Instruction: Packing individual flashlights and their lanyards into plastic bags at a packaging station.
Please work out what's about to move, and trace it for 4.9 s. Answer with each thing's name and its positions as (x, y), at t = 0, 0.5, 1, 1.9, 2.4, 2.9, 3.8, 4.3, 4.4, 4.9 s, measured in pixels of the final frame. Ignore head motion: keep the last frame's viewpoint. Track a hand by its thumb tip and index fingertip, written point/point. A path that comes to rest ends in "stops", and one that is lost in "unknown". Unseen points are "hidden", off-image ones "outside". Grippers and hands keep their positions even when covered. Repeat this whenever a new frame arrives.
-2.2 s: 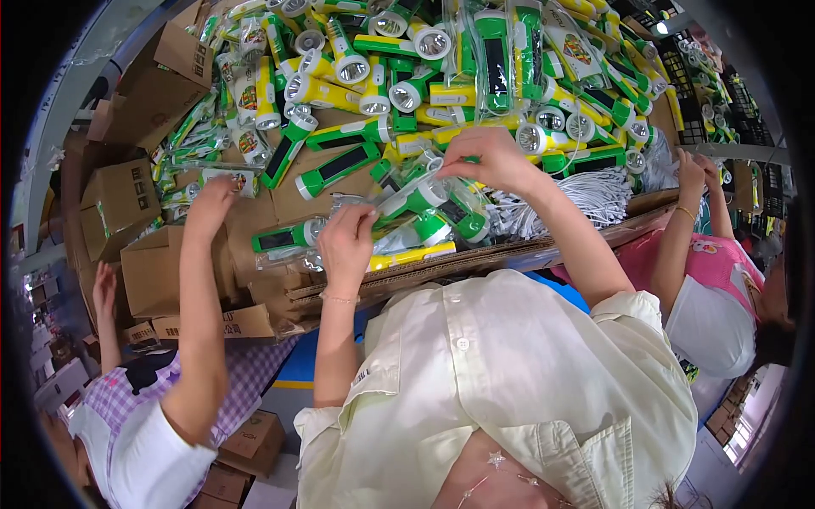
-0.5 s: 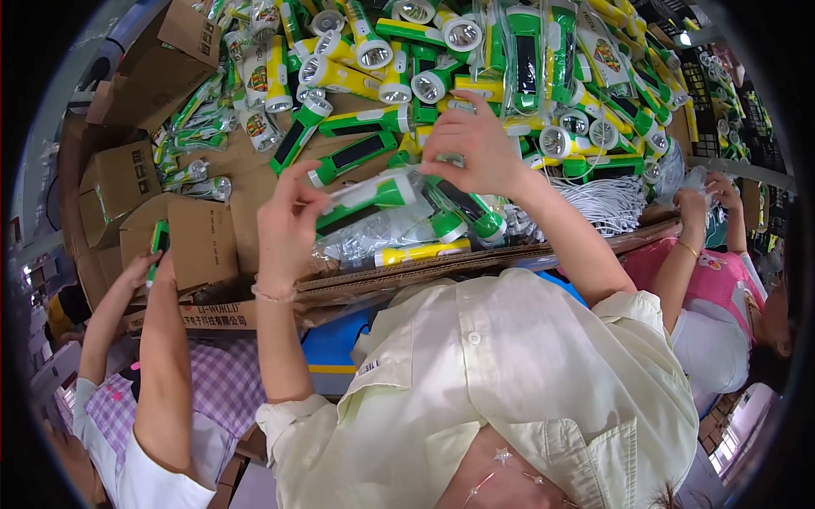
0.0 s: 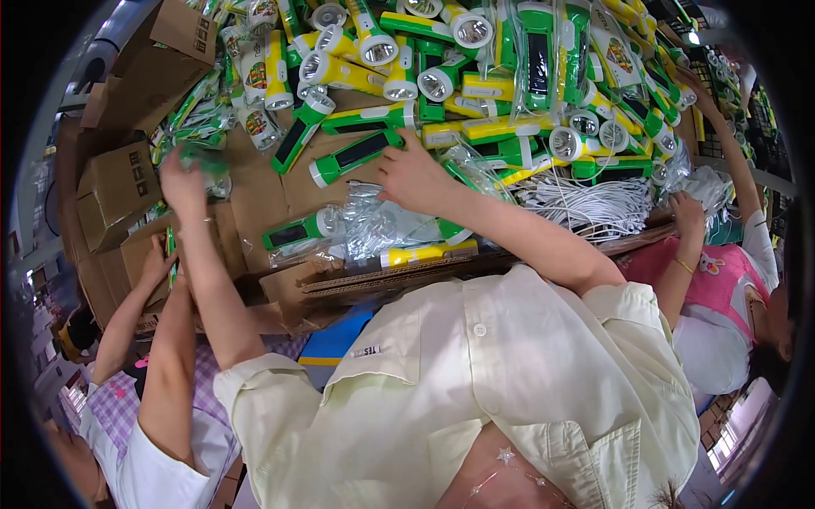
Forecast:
bagged green flashlight: (204, 163) (203, 198) (203, 198) hidden hidden hidden hidden hidden hidden hidden
bagged green and yellow flashlight: (469, 176) (469, 176) (469, 176) (469, 176) (435, 169) (467, 194) (248, 163) stops
yellow flashlight with green back: (428, 253) (428, 253) (428, 253) (428, 253) (428, 253) (428, 253) (428, 253) (447, 246) (454, 185) (441, 103)
green and yellow flashlight: hidden hidden hidden hidden hidden (411, 202) (399, 119) (382, 113) stops
clear printed plastic bag: (382, 219) (415, 218) (434, 238) (339, 235) (340, 242) (344, 253) (368, 258) (363, 250) (364, 253) (333, 249)
left hand: (195, 160)/(190, 144) (407, 216)/(406, 204) (422, 232)/(419, 225) (278, 271)/(282, 280) (281, 281)/(285, 291) (283, 287)/(286, 299) (297, 283)/(297, 290) (284, 288)/(286, 295) (290, 287)/(291, 294) (270, 285)/(278, 294)
right hand: (392, 190)/(389, 183) (440, 200)/(440, 196) (470, 225)/(470, 224) (409, 211)/(404, 180) (446, 205)/(440, 140) (451, 156)/(470, 144) (440, 143)/(405, 108) (417, 252)/(446, 230) (431, 195)/(466, 177) (401, 242)/(397, 200)

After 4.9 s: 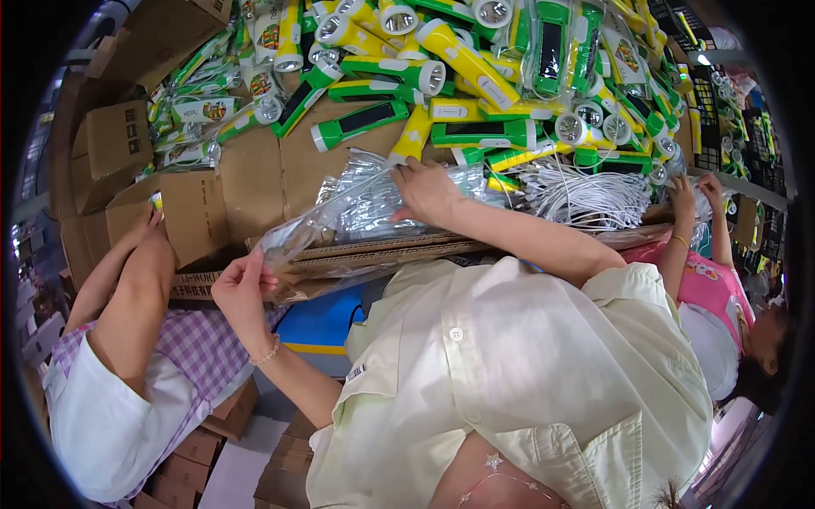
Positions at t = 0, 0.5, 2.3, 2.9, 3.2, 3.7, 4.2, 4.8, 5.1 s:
yellow flashlight with green back: (469, 64) (469, 64) (469, 64) (469, 64) (469, 64) (469, 64) (469, 64) (451, 38) outside
bundle of clear plastic bags: (401, 201) (401, 201) (394, 207) (420, 134) (426, 127) stops
clear printed plastic bag: (325, 219) (312, 231) (334, 215) (393, 228) (417, 209) (407, 200) (413, 191) stops
left hand: (255, 249)/(262, 260) (246, 265)/(254, 278) (250, 239)/(255, 250) (322, 229)/(322, 242) (365, 206)/(359, 224) (355, 187)/(346, 209) (364, 191)/(356, 212) (364, 188)/(361, 203) (369, 177)/(370, 180)
right hand: (395, 219)/(394, 177) (403, 217)/(421, 171) (440, 232)/(451, 205) (414, 143)/(384, 98) (440, 128)/(441, 110) (571, 169)/(576, 165) (472, 72)/(470, 53) (462, 31)/(439, 19) (512, 16)/outside

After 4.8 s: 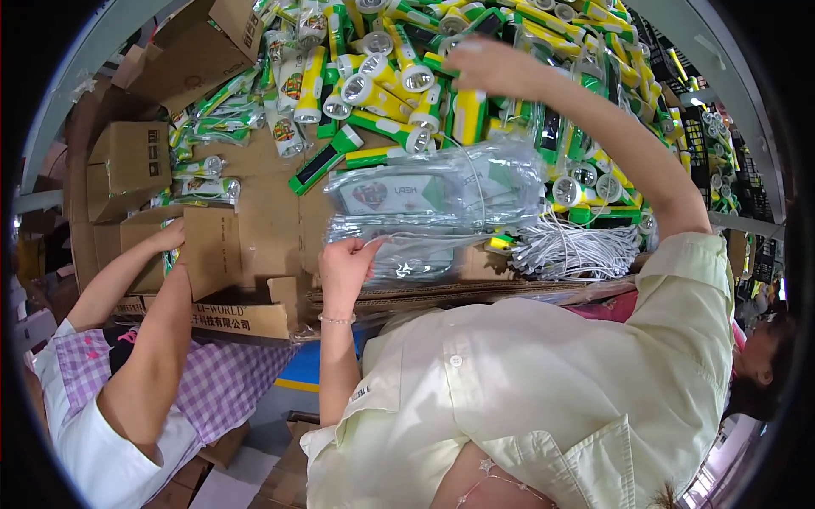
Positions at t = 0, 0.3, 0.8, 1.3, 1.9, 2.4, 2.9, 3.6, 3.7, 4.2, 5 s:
yellow flashlight with green back: (469, 112) (543, 78) (438, 276) (449, 228) (426, 258) (399, 227) (415, 230) (421, 259) (423, 256) (263, 189) (218, 175)
clear printed plastic bag: (427, 244) (428, 245) (416, 246) (443, 225) (424, 255) (400, 229) (413, 231) (418, 256) (420, 254) (263, 189) (218, 175)
short white cord: hidden hidden hidden hidden (473, 131) (342, 248) (400, 210) hidden hidden hidden hidden
left hand: (379, 241)/(375, 254) (385, 231)/(385, 233) (405, 231)/(404, 226) (398, 229)/(397, 218) (384, 234)/(391, 235) (364, 206)/(372, 214) (378, 217)/(382, 217) (374, 232)/(376, 226) (370, 229)/(371, 226) (198, 186)/(197, 187) (409, 230)/(407, 223)
right hand: (475, 96)/(455, 83) (524, 95)/(522, 61) (447, 266)/(424, 239) (453, 245)/(445, 229) (503, 158)/(504, 150) (411, 234)/(405, 226) (441, 223)/(439, 222) (383, 231)/(389, 221) (392, 228)/(398, 217) (444, 198)/(450, 189) (421, 226)/(424, 219)

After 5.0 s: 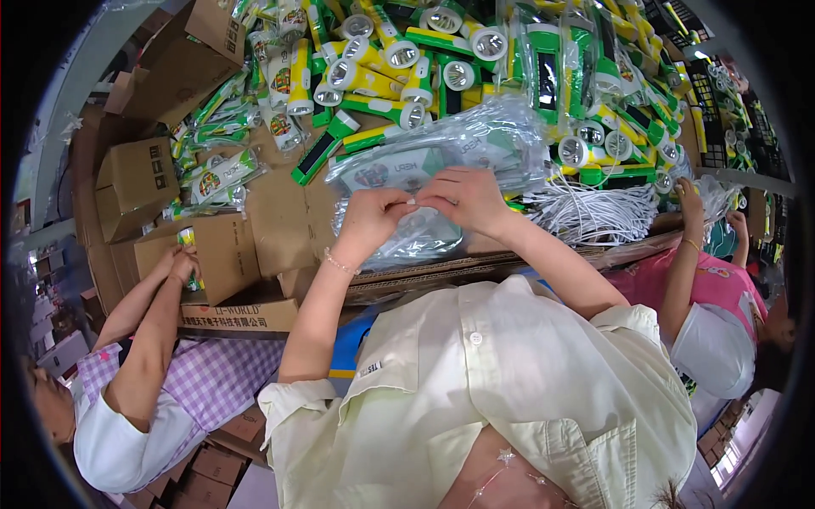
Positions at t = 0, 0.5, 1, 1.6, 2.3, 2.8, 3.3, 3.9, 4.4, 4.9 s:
green and yellow flashlight: (382, 109) (382, 109) (382, 109) (370, 105) (429, 216) (437, 214) (435, 233) (423, 233) (453, 228) (458, 242)
clear printed plastic bag: (414, 227) (432, 233) (431, 236) (419, 238) (414, 233) (437, 218) (434, 232) (420, 235) (450, 230) (453, 241)
short white cord: hidden hidden hidden hidden hidden hidden (580, 170) (392, 228) (440, 217) hidden
left hand: (413, 206)/(411, 200) (420, 230)/(414, 222) (405, 240)/(392, 232) (372, 234)/(370, 234) (392, 204)/(396, 211) (396, 209)/(394, 201) (388, 216)/(391, 219) (395, 213)/(394, 229) (405, 225)/(409, 219) (418, 231)/(417, 225)
right hand: (425, 201)/(427, 194) (465, 222)/(458, 220) (481, 244)/(479, 232) (379, 126)/(388, 104) (440, 217)/(420, 188) (461, 219)/(449, 199) (608, 178)/(608, 177) (421, 231)/(419, 228) (486, 219)/(487, 215) (429, 230)/(429, 218)

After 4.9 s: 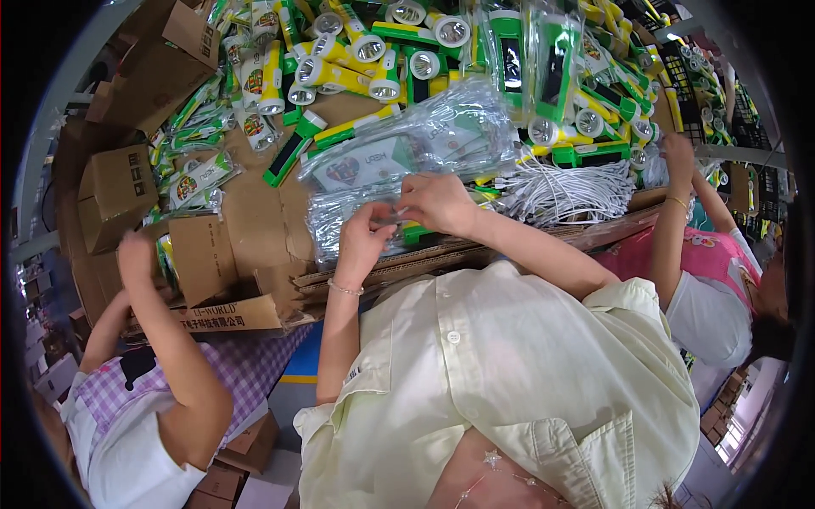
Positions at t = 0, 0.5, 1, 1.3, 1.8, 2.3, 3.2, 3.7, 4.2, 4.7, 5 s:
green and yellow flashlight: (433, 229) (428, 224) (245, 131) (168, 153) (181, 169) (181, 169) (181, 169) (181, 169) hidden hidden hidden
green and yellow flashlight: (293, 149) (293, 149) (293, 149) (293, 149) (293, 149) (293, 149) (293, 149) (289, 153) (285, 120) (400, 202) (394, 205)
clear printed plastic bag: (428, 229) (424, 223) (245, 131) (168, 153) (181, 169) (181, 169) (181, 169) (181, 169) hidden hidden hidden
clear printed plastic bag: hidden hidden (370, 221) (370, 221) (381, 215) (390, 210) (394, 221) (375, 221) (374, 211) (393, 215) (399, 212)
left hand: (392, 221)/(391, 215) (369, 213)/(373, 212) (178, 152)/(183, 151) (163, 161)/(149, 170) (375, 205)/(374, 189) (395, 203)/(388, 187) (380, 217)/(371, 207) (329, 233)/(319, 238) (328, 218)/(327, 235) (364, 199)/(362, 182) (353, 206)/(357, 192)
right hand: (403, 218)/(402, 207) (420, 205)/(427, 195) (409, 178)/(410, 165) (394, 211)/(390, 200) (396, 198)/(392, 187) (399, 187)/(397, 183) (428, 220)/(417, 215) (318, 140)/(321, 130) (313, 138)/(311, 116) (412, 202)/(385, 175) (420, 207)/(397, 185)

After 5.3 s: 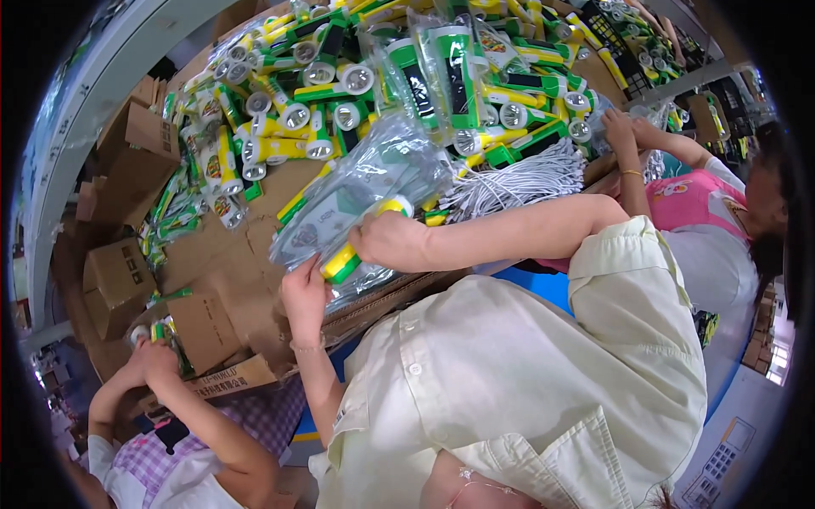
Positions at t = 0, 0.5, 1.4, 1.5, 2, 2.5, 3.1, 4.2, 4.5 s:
green and yellow flashlight: (363, 242) (349, 272) (373, 248) (378, 251) (378, 252) (370, 253) (394, 255) (379, 260) (390, 260)
clear printed plastic bag: (363, 258) (354, 262) (373, 248) (378, 251) (378, 252) (371, 254) (391, 257) (380, 261) (389, 262)
short white cord: hidden hidden hidden (479, 177) (391, 132) (363, 274) (373, 278) (376, 254) (378, 260)
left hand: (315, 270)/(318, 255) (326, 252)/(326, 241) (325, 260)/(337, 271) (329, 258)/(341, 271) (331, 254)/(342, 273) (338, 249)/(347, 268) (347, 255)/(359, 265) (350, 248)/(356, 267) (350, 258)/(359, 269)
right hand: (386, 251)/(358, 233) (368, 259)/(339, 248) (457, 186)/(460, 181) (485, 179)/(491, 176) (443, 158)/(433, 146) (397, 251)/(383, 251) (342, 259)/(359, 255) (407, 237)/(408, 235) (389, 237)/(391, 233)

